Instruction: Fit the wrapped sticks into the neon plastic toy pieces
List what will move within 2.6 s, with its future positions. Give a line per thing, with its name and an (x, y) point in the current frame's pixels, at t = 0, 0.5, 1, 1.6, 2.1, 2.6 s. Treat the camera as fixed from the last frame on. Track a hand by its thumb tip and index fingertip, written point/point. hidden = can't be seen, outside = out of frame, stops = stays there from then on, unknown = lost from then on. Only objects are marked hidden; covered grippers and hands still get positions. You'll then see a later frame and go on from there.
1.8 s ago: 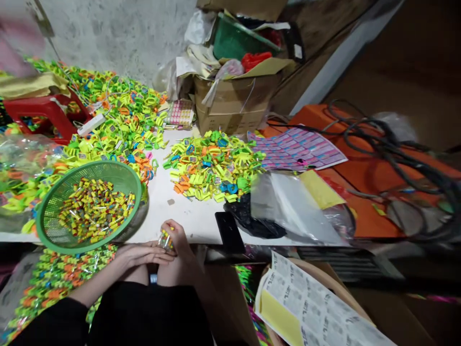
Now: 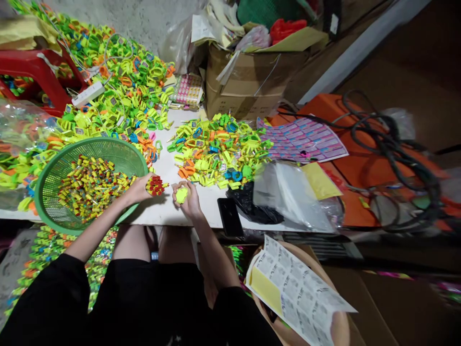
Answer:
bundle of red and yellow wrapped sticks: (155, 186) (158, 189) (159, 191) stops
left hand: (160, 194)/(157, 183) (162, 197)/(160, 186) (163, 197)/(161, 188) (161, 197)/(161, 189) (162, 195)/(160, 193) (160, 198)/(158, 191)
right hand: (186, 181)/(181, 187) (174, 190)/(176, 191) (169, 195)/(172, 192) (168, 197)/(170, 193) (167, 196)/(165, 195) (212, 150)/(219, 142)

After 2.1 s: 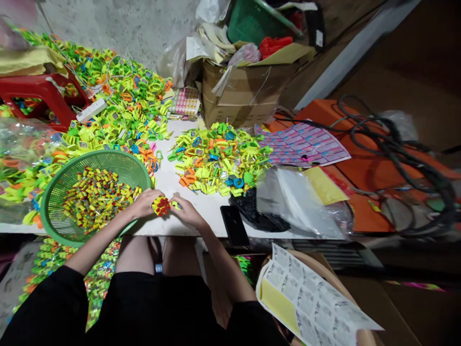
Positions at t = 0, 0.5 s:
right hand: (169, 207)/(167, 206) (212, 160)/(218, 152)

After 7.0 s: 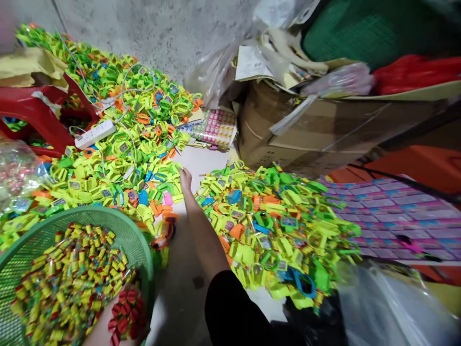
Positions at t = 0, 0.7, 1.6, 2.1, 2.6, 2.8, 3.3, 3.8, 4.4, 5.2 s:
bundle of red and yellow wrapped sticks: (127, 315) (117, 305) (132, 291) (138, 295) (140, 297) (140, 296) (138, 296) (137, 311) (154, 332) (172, 316)
left hand: (139, 335)/(137, 301) (139, 327)/(134, 297) (146, 311)/(140, 279) (150, 311)/(145, 290) (153, 316)/(147, 294) (152, 313)/(146, 290) (151, 315)/(145, 288) (146, 330)/(141, 311) outside/(166, 322) outside/(181, 296)
right hand: (180, 167)/(177, 169) (169, 209)/(168, 211) (176, 206)/(176, 195) (171, 186)/(174, 182) (173, 182)/(176, 179) (173, 186)/(176, 178) (167, 221)/(170, 209) (180, 272)/(177, 257) outside outside

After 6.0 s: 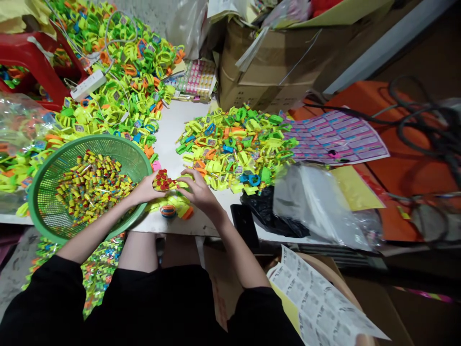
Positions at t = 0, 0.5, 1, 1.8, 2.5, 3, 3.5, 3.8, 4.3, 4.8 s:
bundle of red and yellow wrapped sticks: (162, 181) (163, 180) (156, 173) (158, 176) (164, 183) (165, 187) (163, 182) stops
neon yellow toy watch: hidden hidden hidden (187, 196) (188, 184) (185, 187) (201, 190) hidden hidden hidden
orange toy watch: (187, 213) (187, 213) (187, 213) (187, 213) (187, 213) (187, 213) (187, 213) (187, 213) (183, 209) (194, 185)
right hand: (178, 188)/(174, 182) (180, 188)/(178, 185) (209, 190)/(209, 178) (185, 202)/(186, 196) (185, 189)/(178, 181) (179, 189)/(177, 184) (193, 199)/(194, 197) (230, 176)/(232, 166) (181, 215)/(181, 212) (189, 196)/(189, 182)

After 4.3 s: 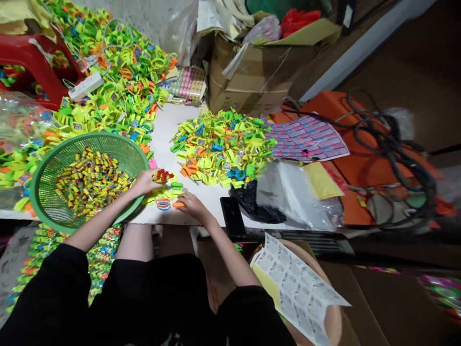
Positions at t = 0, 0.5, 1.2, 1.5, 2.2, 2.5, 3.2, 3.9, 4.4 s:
orange toy watch: (178, 205) (191, 181) (183, 181) (181, 183) hidden hidden hidden hidden hidden
neon yellow toy watch: hidden hidden hidden hidden hidden (174, 192) (182, 180) (181, 180) (179, 182)
right hand: (177, 207)/(176, 204) (184, 186)/(184, 175) (174, 183)/(174, 177) (172, 182)/(172, 182) (196, 181)/(198, 173) (174, 196)/(173, 192) (181, 177)/(179, 176) (177, 182)/(174, 178) (174, 184)/(172, 181)

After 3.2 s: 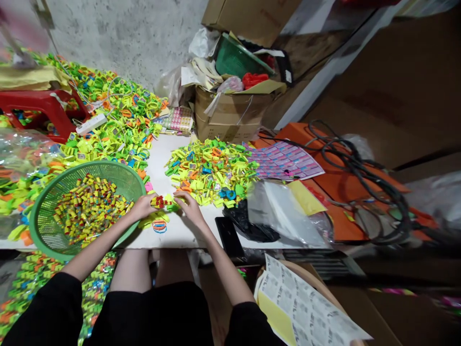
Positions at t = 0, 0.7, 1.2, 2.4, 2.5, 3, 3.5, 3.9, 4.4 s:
green toy watch: hidden hidden hidden (173, 206) (171, 208) (184, 203) (178, 200) (175, 205) (182, 211)
right hand: (175, 198)/(174, 198) (173, 204)/(170, 199) (170, 205)/(168, 202) (178, 209)/(177, 204) (177, 208)/(176, 206) (180, 203)/(182, 206) (184, 192)/(177, 199) (179, 202)/(176, 202) (175, 210)/(175, 211)

